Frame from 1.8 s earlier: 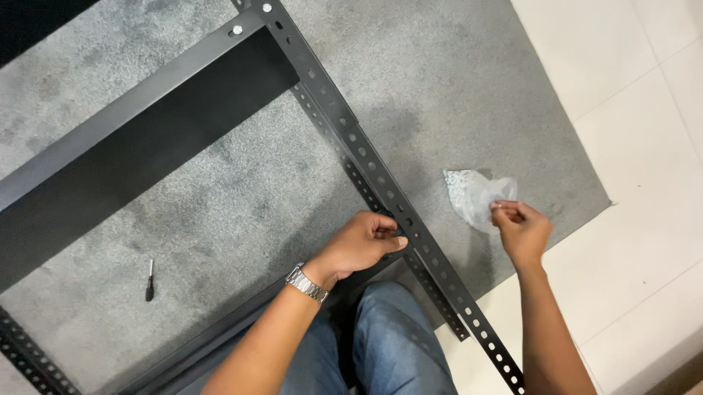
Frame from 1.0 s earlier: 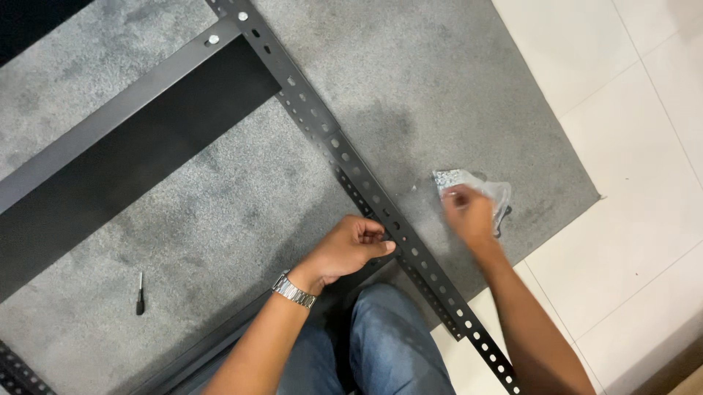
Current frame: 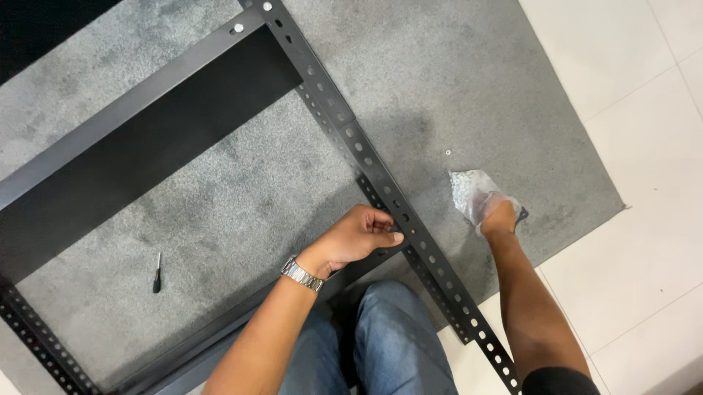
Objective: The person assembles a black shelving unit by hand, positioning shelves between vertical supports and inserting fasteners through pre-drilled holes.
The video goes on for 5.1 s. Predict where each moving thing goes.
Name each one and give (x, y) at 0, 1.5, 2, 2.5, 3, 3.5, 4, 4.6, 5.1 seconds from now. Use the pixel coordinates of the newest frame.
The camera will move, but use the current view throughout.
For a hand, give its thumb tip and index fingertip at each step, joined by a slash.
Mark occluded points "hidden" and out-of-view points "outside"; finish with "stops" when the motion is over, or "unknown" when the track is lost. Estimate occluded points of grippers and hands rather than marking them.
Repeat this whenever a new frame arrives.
small silver nut: (448, 153) (448, 153) (448, 153) (448, 153) (448, 153) (441, 178) (428, 223) (394, 222) (386, 214)
left hand: (403, 237)/(392, 240) (400, 239)/(393, 244) (403, 239)/(399, 236) (412, 240)/(399, 240) (412, 232)/(393, 235) (407, 233)/(399, 236) (400, 208)/(395, 219) (395, 225)/(395, 220) (386, 215)/(389, 214)
right hand: (490, 206)/(489, 208) (409, 244)/(401, 244) (408, 245)/(404, 240) (423, 247)/(406, 235) (444, 162)/(445, 147) (445, 166)/(445, 162) (431, 231)/(433, 216) (398, 227)/(403, 213) (411, 236)/(416, 220)

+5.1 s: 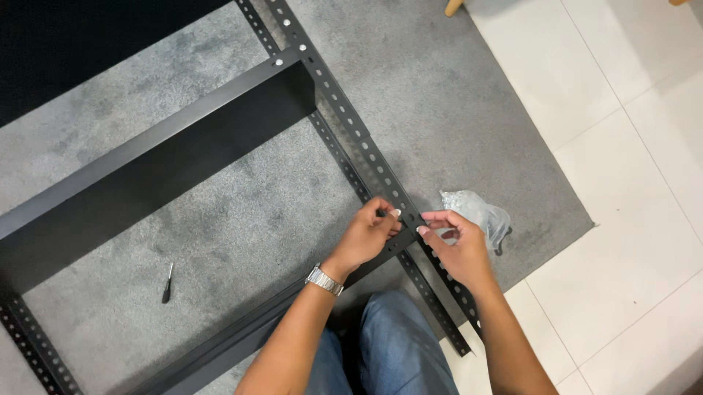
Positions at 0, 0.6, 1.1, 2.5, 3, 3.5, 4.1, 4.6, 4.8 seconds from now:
left hand: (397, 214)/(398, 214) (398, 228)/(394, 222) (398, 240)/(403, 238) (395, 227)/(400, 221) (403, 225)/(407, 214) (408, 233)/(412, 226) (404, 235)/(412, 228) stops
right hand: (420, 229)/(423, 216) (417, 232)/(424, 226) (419, 232)/(425, 231) (416, 229)/(419, 225) stops

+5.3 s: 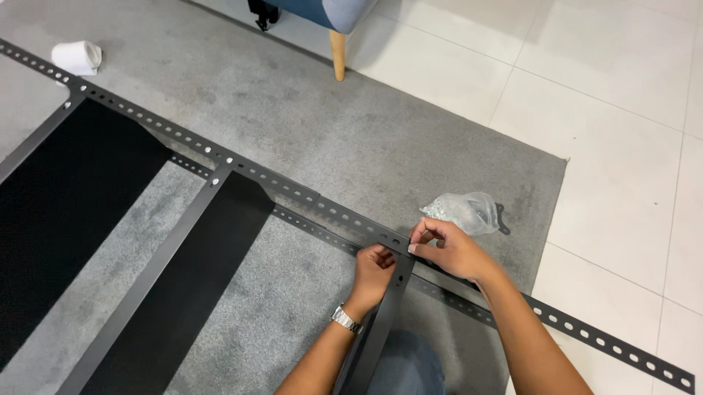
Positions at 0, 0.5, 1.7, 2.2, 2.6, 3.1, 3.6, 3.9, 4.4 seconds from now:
left hand: (406, 260)/(404, 253) (395, 265)/(400, 256) (403, 264)/(403, 253) (398, 253)/(398, 253) (394, 254)/(398, 250) (391, 255)/(392, 252) (383, 263)/(382, 260) (383, 258)/(373, 261) (386, 254)/(367, 264)

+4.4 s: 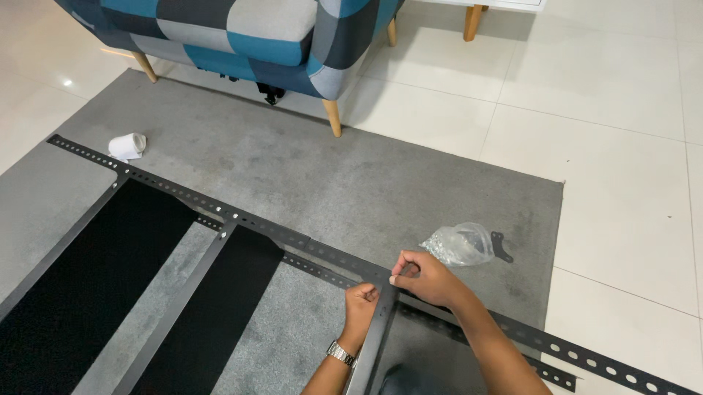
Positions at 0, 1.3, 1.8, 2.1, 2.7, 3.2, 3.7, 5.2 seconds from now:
left hand: (385, 291)/(365, 301) (395, 290)/(400, 289) (388, 296)/(383, 298) (387, 294)/(381, 297) (396, 296)/(393, 285) (394, 296)/(395, 294) (391, 293)/(390, 291) (383, 290)/(381, 286)

